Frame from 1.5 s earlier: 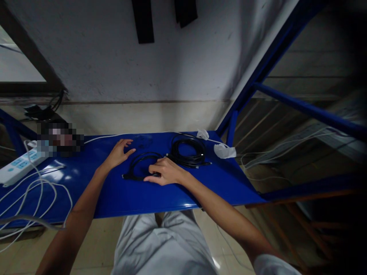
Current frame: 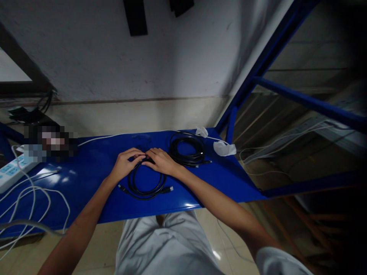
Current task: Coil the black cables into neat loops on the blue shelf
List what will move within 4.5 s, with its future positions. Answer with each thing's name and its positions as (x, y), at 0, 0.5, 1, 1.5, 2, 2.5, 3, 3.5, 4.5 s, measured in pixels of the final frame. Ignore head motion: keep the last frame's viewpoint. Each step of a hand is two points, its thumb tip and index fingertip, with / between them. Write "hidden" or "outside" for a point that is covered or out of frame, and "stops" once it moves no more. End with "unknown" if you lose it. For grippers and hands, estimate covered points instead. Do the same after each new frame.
right hand: (143, 164)/(145, 158) (145, 155)/(145, 155) (148, 155)/(144, 156) (146, 159)/(142, 159) (144, 159)/(142, 159) (146, 158)/(143, 160) (147, 162)/(144, 164) (148, 160)/(144, 161) (146, 164)/(145, 156)

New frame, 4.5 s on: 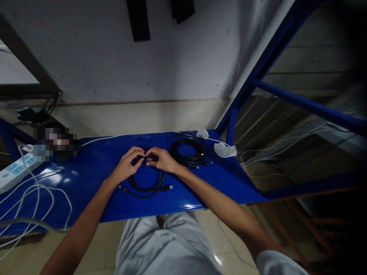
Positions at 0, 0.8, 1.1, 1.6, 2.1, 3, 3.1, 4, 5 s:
right hand: (147, 164)/(146, 157) (148, 159)/(142, 158) stops

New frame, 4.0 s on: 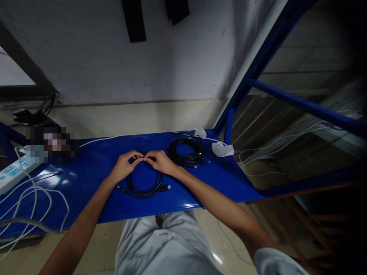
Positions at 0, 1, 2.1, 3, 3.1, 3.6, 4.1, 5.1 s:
coiled black cable: (144, 176) (144, 176) (144, 177) (144, 176) (144, 176) (145, 176) (144, 177) (118, 170)
left hand: (143, 159)/(143, 157) (141, 158)/(143, 157) (144, 159)/(145, 158) (145, 160)/(144, 159) (145, 160)/(144, 159) (144, 160)/(144, 159) (143, 159)/(143, 159) (118, 152)/(118, 149)
right hand: (144, 160)/(142, 160) (146, 159)/(145, 160) (145, 157)/(145, 158) (145, 162)/(143, 160) (146, 161)/(143, 160) (147, 159)/(145, 156) (154, 196)/(150, 193) (168, 160)/(168, 149)

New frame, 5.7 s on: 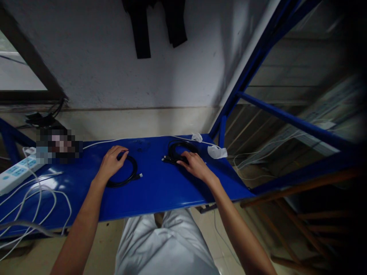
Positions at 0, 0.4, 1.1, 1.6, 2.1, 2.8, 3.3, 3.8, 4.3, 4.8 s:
coiled black cable: (121, 171) (121, 171) (120, 171) (120, 171) (120, 171) (120, 171) (111, 163) stops
coiled black cable: (183, 153) (185, 150) (183, 135) (157, 169) (160, 178) (160, 183) (154, 171) (151, 169) (151, 172) (151, 172)
left hand: (127, 152)/(129, 151) (128, 152)/(129, 151) (137, 155)/(138, 153) (164, 189)/(167, 187) (155, 200)/(156, 205) (142, 178)/(143, 175) (130, 167)/(130, 163) (147, 181)/(149, 177) (151, 187)/(150, 188) (150, 187)/(149, 187)
right hand: (179, 162)/(181, 158) (181, 151)/(184, 149) (184, 139)/(187, 140) (164, 182)/(164, 182) (157, 194)/(163, 194) (156, 217)/(163, 196) (148, 191)/(154, 184) (146, 193)/(149, 180) (143, 153)/(143, 148) (144, 153)/(144, 151)

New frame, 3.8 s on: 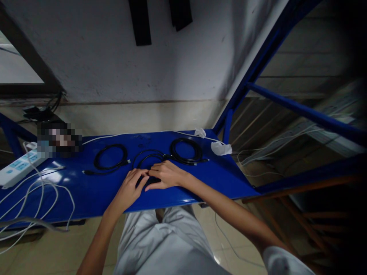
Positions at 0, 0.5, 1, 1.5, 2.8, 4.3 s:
left hand: (148, 178)/(150, 173) (152, 184)/(151, 184) (151, 183)/(150, 184) (116, 152)/(112, 146) (113, 142)/(109, 139) (150, 156)/(151, 157)
right hand: (147, 190)/(150, 176) (144, 148)/(145, 143) (145, 148)/(146, 146) (152, 150)/(151, 146) (153, 151)/(152, 151) (152, 157)/(151, 158)

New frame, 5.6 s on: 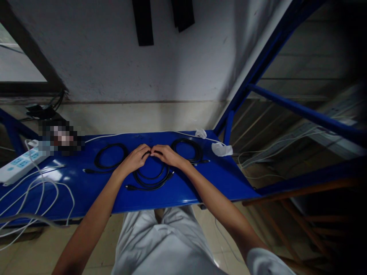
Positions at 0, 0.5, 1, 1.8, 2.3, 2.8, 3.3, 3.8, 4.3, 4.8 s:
left hand: (150, 154)/(153, 154) (149, 152)/(154, 152) (149, 152)/(154, 150) (149, 151)/(153, 151) (150, 152)/(153, 151) (149, 150)/(154, 149) (149, 150)/(154, 149) (147, 149)/(154, 149) (148, 148)/(154, 149) (147, 149)/(154, 146)
right hand: (151, 155)/(151, 155) (152, 153)/(151, 153) (151, 151)/(153, 150) (153, 149)/(154, 149) (153, 150)/(154, 151) (154, 148)/(154, 150) (152, 149)/(154, 150) (153, 149)/(154, 148) (153, 150)/(154, 148) (154, 147)/(156, 147)

